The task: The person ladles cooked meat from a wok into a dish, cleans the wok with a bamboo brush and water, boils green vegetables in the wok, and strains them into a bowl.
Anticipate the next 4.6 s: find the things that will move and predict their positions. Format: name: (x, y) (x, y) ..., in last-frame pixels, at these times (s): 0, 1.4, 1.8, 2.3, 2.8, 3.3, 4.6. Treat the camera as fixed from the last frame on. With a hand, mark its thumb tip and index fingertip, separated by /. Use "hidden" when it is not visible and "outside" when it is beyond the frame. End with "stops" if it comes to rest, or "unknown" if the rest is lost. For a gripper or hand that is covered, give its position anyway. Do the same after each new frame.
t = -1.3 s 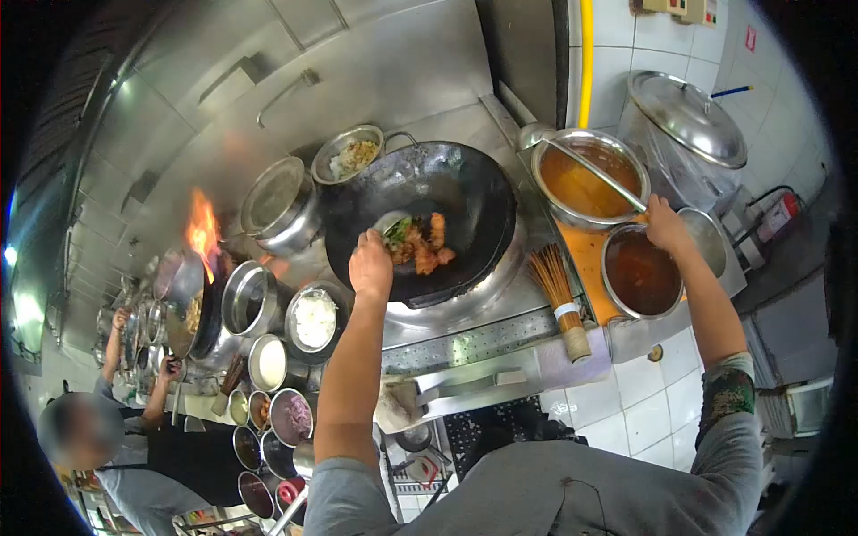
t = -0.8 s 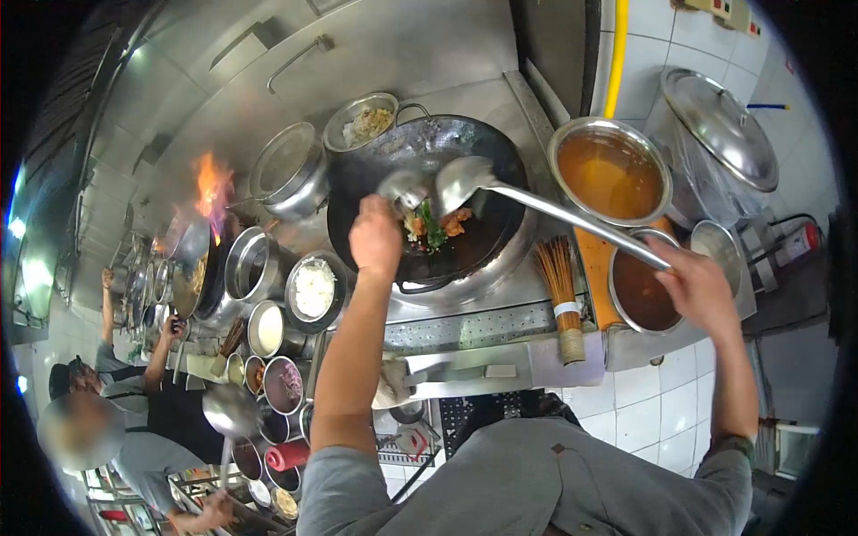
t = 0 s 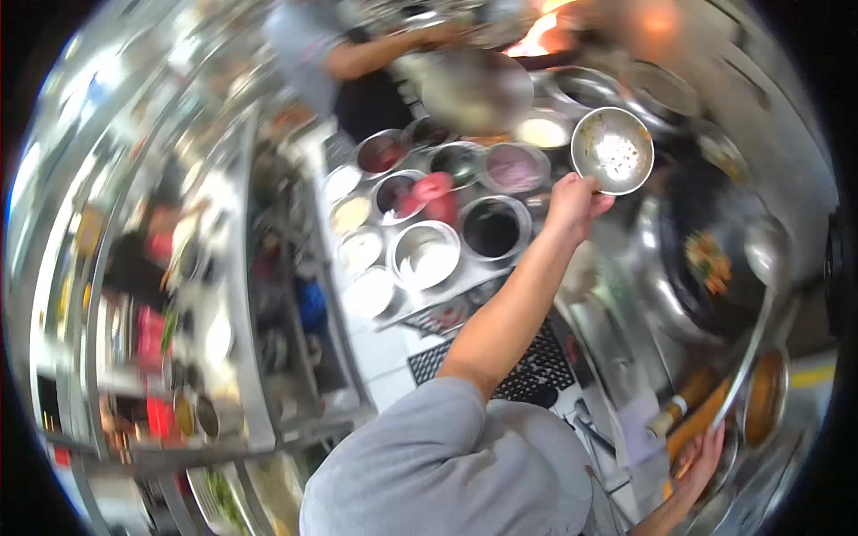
black wok: (713, 248) (713, 248) (711, 252) (709, 270) (712, 258) (718, 261) (469, 282)
long steel ladle with wooden grip: (755, 335) (758, 316) (767, 360) (759, 321) (757, 317) (757, 328) (556, 359)
off-white cloth: (579, 272) (581, 267) (683, 285) (658, 325) (664, 304) (684, 302) (408, 437)
cooked meat pieces with greens: (708, 263) (724, 261) (729, 254) (733, 242) (732, 234) (721, 243) (466, 227)
left hand: (598, 182)/(595, 180) (594, 248)/(594, 249) (699, 264)/(700, 280) (672, 323)/(674, 324) (674, 302)/(676, 310) (699, 293)/(700, 300) (407, 438)/(421, 421)
right hand: (712, 429)/(720, 416) (747, 386)/(760, 368) (747, 451)/(764, 428) (752, 409)/(762, 381) (752, 399)/(761, 375) (756, 405)/(767, 376) (615, 466)/(605, 415)

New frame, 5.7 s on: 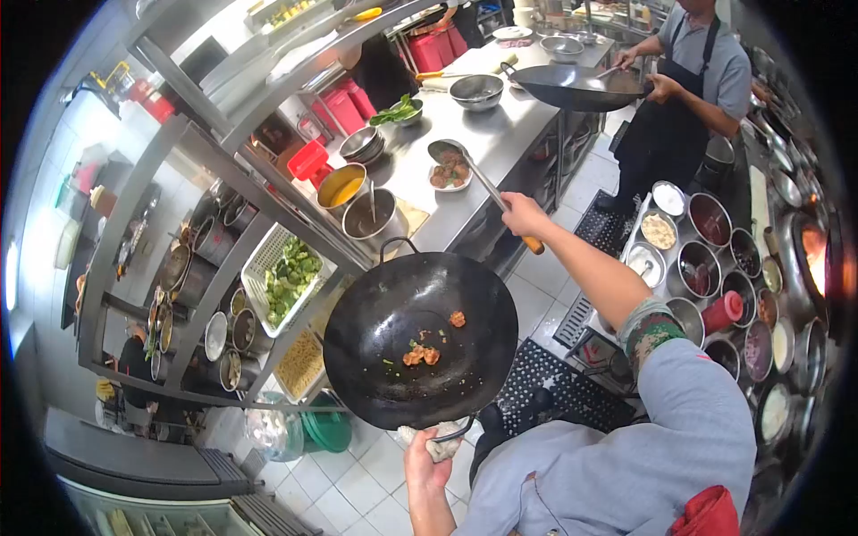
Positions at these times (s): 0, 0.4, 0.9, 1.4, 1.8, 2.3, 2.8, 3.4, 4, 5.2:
black wok: (421, 339) (424, 339) (395, 360) (389, 367) (407, 335) (410, 313) (417, 308) (479, 320) hidden hidden
long steel ladle with wooden grip: (485, 184) (492, 183) (483, 363) (439, 400) (480, 198) (480, 167) (459, 182) (542, 201) hidden hidden
off-white cloth: (433, 438) (439, 435) (459, 420) (436, 424) (436, 430) (432, 428) (442, 401) (464, 408) (704, 485) (712, 448)
left hand: (432, 431)/(437, 418) (433, 428)/(439, 416) (449, 418)/(442, 407) (420, 425)/(426, 417) (426, 423)/(430, 408) (423, 412)/(426, 402) (427, 403)/(431, 388) (464, 419)/(460, 396) (730, 511)/(726, 512) (724, 474)/(741, 446)
right hand: (507, 214)/(502, 202) (517, 214)/(511, 193) (533, 406)/(520, 378) (507, 417)/(487, 409) (505, 231)/(501, 211) (504, 205)/(503, 184) (489, 232)/(487, 196) (573, 274)/(570, 243) unknown

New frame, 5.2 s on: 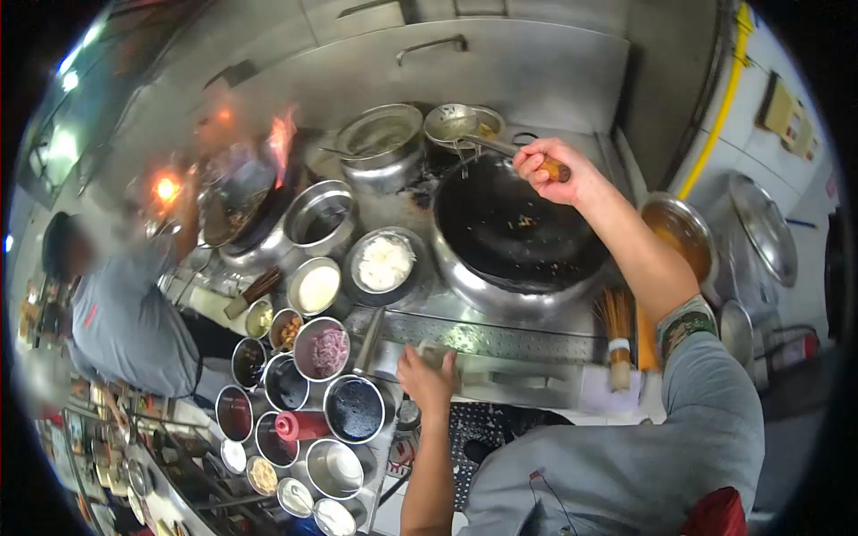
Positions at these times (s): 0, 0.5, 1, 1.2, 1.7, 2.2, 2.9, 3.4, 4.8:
long steel ladle with wooden grip: (499, 147) (640, 208) (608, 195) (517, 141) (399, 145) (452, 130) (605, 215) (449, 128) (490, 279)
wide long-handled strainer: (385, 267) (385, 267) (385, 267) (385, 267) (385, 267) (385, 267) (382, 270) (385, 283) (388, 291)
left hand: (451, 354)/(415, 347) (554, 290)/(541, 290) (563, 295)/(552, 279) (522, 413)/(521, 414) (502, 396)/(506, 394) (460, 461)/(457, 455) (372, 364)/(359, 344) (378, 378)/(371, 365) (482, 275)/(506, 283)
right hand: (525, 148)/(529, 152) (674, 259)/(664, 236) (656, 251)/(642, 226) (560, 179)/(550, 159) (409, 148)/(414, 146) (491, 114)/(488, 118) (651, 259)/(638, 235) (476, 163)/(470, 147) (601, 348)/(588, 335)

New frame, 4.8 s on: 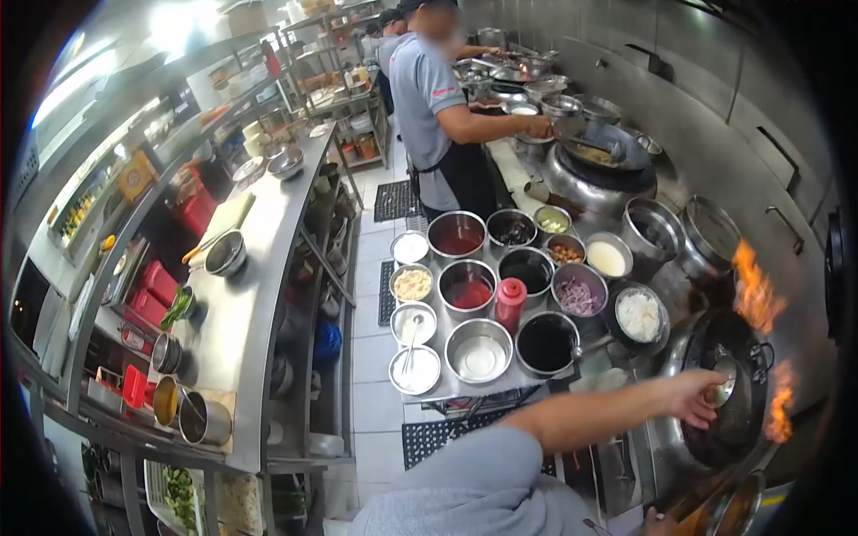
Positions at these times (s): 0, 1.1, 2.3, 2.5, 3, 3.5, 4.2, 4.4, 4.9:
long steel ladle with wooden grip: (719, 386) (732, 378) (718, 350) (723, 334) (749, 368) (740, 370) (732, 512) hidden hidden
bamboo wok brush: hidden (758, 408) (774, 419) (778, 420) (769, 424) (769, 454) hidden (739, 451) (744, 411)
left hand: (723, 378)/(717, 399) (726, 370)/(719, 352) (659, 354)/(657, 342) (668, 354)/(661, 345) (698, 396)/(692, 391) (686, 395)/(683, 385) outside outside (673, 452)/(685, 435)
right hand: (658, 508)/(664, 492) (745, 433)/(746, 429) (771, 450)/(769, 443) (773, 444)/(772, 436) (757, 448)/(766, 442) (754, 482)/(765, 471) unknown

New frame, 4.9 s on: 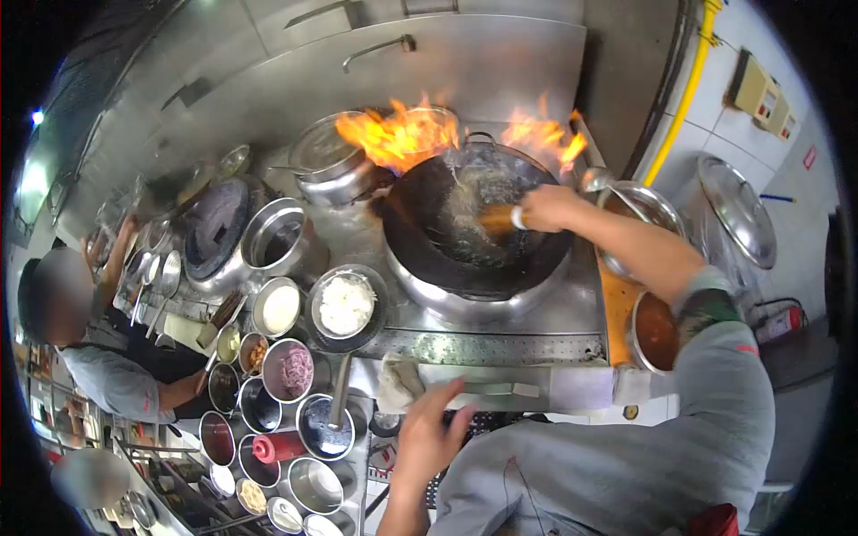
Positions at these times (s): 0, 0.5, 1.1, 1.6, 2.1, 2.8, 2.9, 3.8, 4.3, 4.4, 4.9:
black wok: (477, 221) (477, 221) (477, 221) (477, 221) (477, 221) (477, 221) (477, 221) (483, 220) (439, 201) (412, 188) (327, 136)
off-white cloth: (399, 382) (399, 382) (399, 382) (399, 382) (399, 382) (399, 382) (401, 377) (476, 306) (411, 285) (388, 265) (329, 179)
bamboo wok brush: (512, 217) (486, 195) (533, 251) (472, 228) (534, 219) (439, 203) (463, 241) (568, 188) (617, 308) (595, 327) (578, 333)
left hand: (470, 408)/(460, 382) (408, 431)/(399, 415) (382, 453)/(377, 442) (410, 423)/(405, 411) (385, 453)/(374, 442) (398, 384)/(371, 373) (402, 379)/(376, 370) (473, 282)/(490, 288) (412, 261)/(422, 260) (388, 242)/(399, 241) (331, 163)/(330, 166)
right hand: (533, 216)/(538, 211) (515, 212)/(512, 205) (562, 245)/(545, 237) (514, 230)/(511, 225) (550, 211)/(555, 211) (470, 219)/(468, 206) (504, 244)/(496, 233) (612, 214)/(609, 192) (644, 339)/(647, 320) (616, 355)/(620, 341) (583, 365)/(599, 348)

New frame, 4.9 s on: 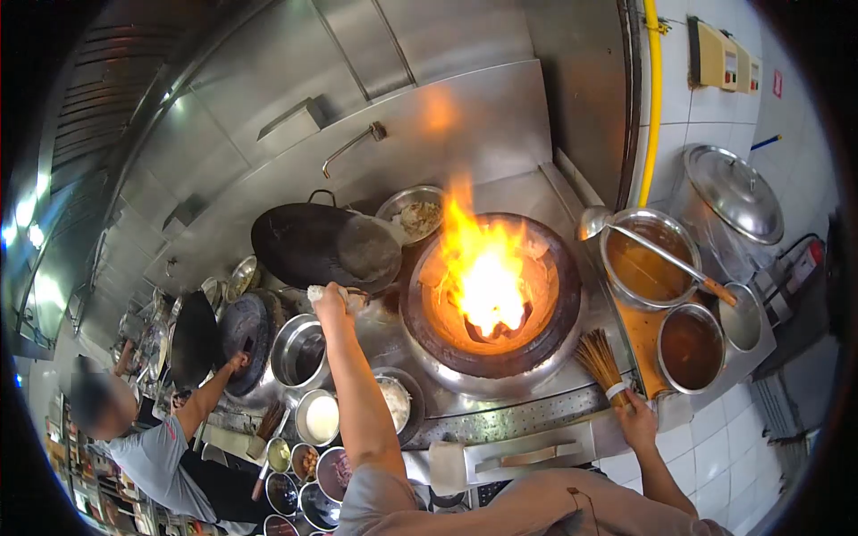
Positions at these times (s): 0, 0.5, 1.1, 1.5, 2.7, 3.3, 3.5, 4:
black wok: (326, 249) (333, 176) (435, 290) (494, 301) stops
long steel ladle with wooden grip: (657, 249) (657, 249) (657, 249) hidden (340, 270) (440, 248) (515, 264) (551, 275)
off-white cloth: (338, 297) (352, 206) (442, 371) (515, 372) (448, 456) (446, 466) stops
left hand: (335, 284)/(335, 286) (361, 208)/(338, 216) (424, 365)/(430, 362) (501, 388)/(492, 387) (450, 459)/(424, 461) (464, 481)/(422, 491) (483, 505)/(442, 512) outside
right hand: (618, 411)/(630, 390) (613, 424)/(624, 396) (691, 298)/(685, 285) (638, 301)/(626, 286) (348, 271)/(351, 271) (476, 240)/(462, 259) (561, 273)/(554, 278) (615, 329)/(599, 294)

